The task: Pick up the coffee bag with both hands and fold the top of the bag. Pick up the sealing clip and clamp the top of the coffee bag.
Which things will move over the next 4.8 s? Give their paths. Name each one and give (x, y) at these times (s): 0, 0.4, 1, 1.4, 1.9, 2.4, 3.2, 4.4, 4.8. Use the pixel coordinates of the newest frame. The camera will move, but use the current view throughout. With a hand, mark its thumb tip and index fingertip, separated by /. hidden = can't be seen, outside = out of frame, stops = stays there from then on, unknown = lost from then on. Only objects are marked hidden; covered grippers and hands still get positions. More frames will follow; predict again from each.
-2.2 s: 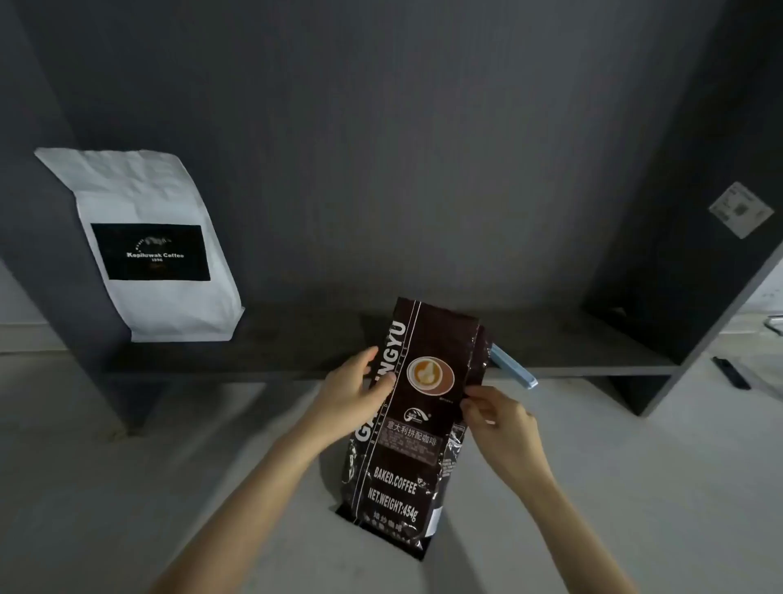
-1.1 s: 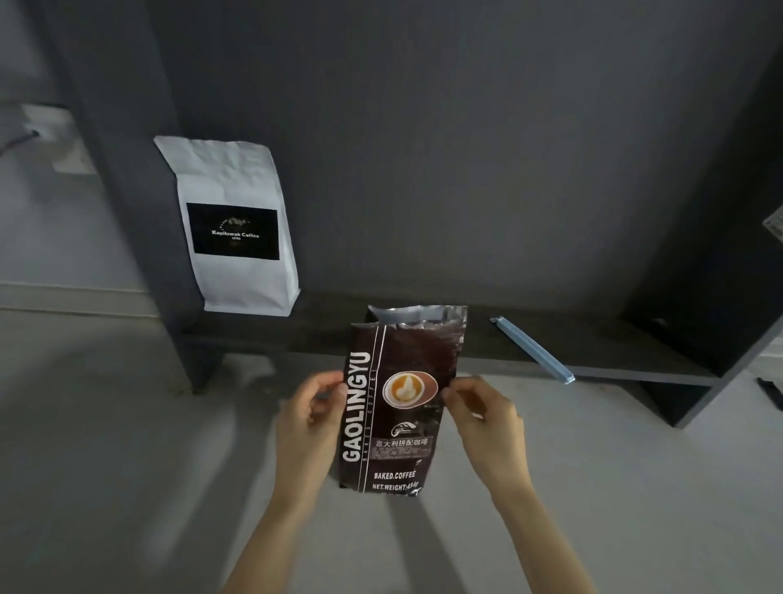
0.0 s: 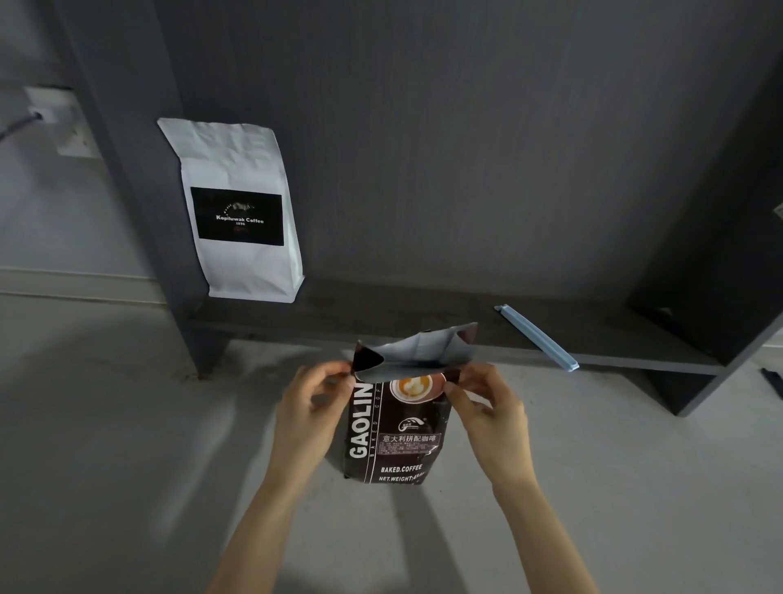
brown coffee bag: (404, 410) (402, 425) (402, 425) (401, 422) (402, 423) (420, 420) (418, 419) (421, 423) (421, 426)
light blue sealing clip: (537, 337) (537, 337) (537, 337) (537, 337) (537, 337) (537, 337) (530, 333) (454, 389) (445, 376)
left hand: (351, 377)/(357, 368) (346, 377)/(369, 370) (377, 400)/(377, 375) (369, 397)/(374, 358) (369, 388)/(377, 374) (389, 381)/(396, 373) (383, 380)/(393, 372) (393, 363)/(408, 355) (373, 357)/(402, 367)
right hand: (447, 383)/(451, 366) (466, 389)/(450, 378) (454, 395)/(448, 374) (447, 395)/(446, 369) (454, 389)/(454, 377) (476, 380)/(473, 363) (554, 354)/(551, 336) (504, 391)/(482, 388) (501, 382)/(477, 386)

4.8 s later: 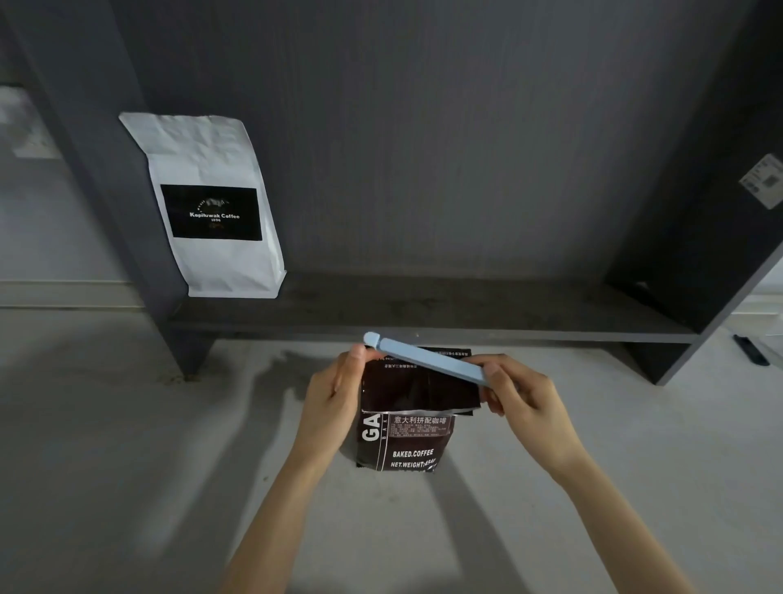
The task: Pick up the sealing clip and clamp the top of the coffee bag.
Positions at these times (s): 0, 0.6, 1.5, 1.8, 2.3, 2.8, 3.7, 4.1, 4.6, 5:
light blue sealing clip: (431, 360) (439, 377) (456, 373) (479, 345) (412, 360) (408, 364) (407, 371) stops
left hand: (358, 346)/(388, 354) (361, 342)/(392, 355) (378, 357)/(385, 329) (375, 377)/(369, 332) (372, 382)/(380, 363) (373, 385)/(381, 365) (374, 375)/(375, 354) stops
right hand: (485, 362)/(462, 368) (458, 392)/(451, 373) (512, 377)/(494, 371) (527, 360)/(516, 349) (460, 361)/(452, 341) (457, 363)/(453, 347) (459, 372)/(453, 361) (385, 367)/(383, 345) (386, 362)/(382, 349) (390, 365)/(388, 355)

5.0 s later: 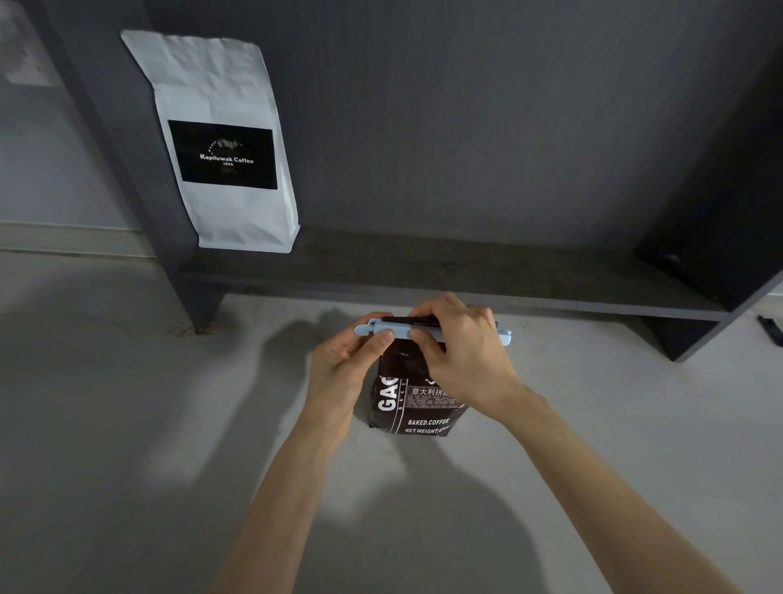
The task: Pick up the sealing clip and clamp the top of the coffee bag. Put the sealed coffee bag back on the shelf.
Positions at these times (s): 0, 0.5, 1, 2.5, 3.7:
brown coffee bag: (422, 378) (425, 379) (424, 377) (411, 286) (353, 185)
light blue sealing clip: (433, 333) (435, 335) (434, 332) (409, 218) (349, 120)
left hand: (390, 334)/(396, 317) (390, 336)/(399, 322) (391, 333)/(404, 322) (370, 298)/(364, 256) (326, 198)/(314, 157)
right hand: (414, 326)/(412, 316) (398, 327)/(399, 316) (398, 317)/(401, 302) (449, 298)/(441, 274) (381, 202)/(377, 171)

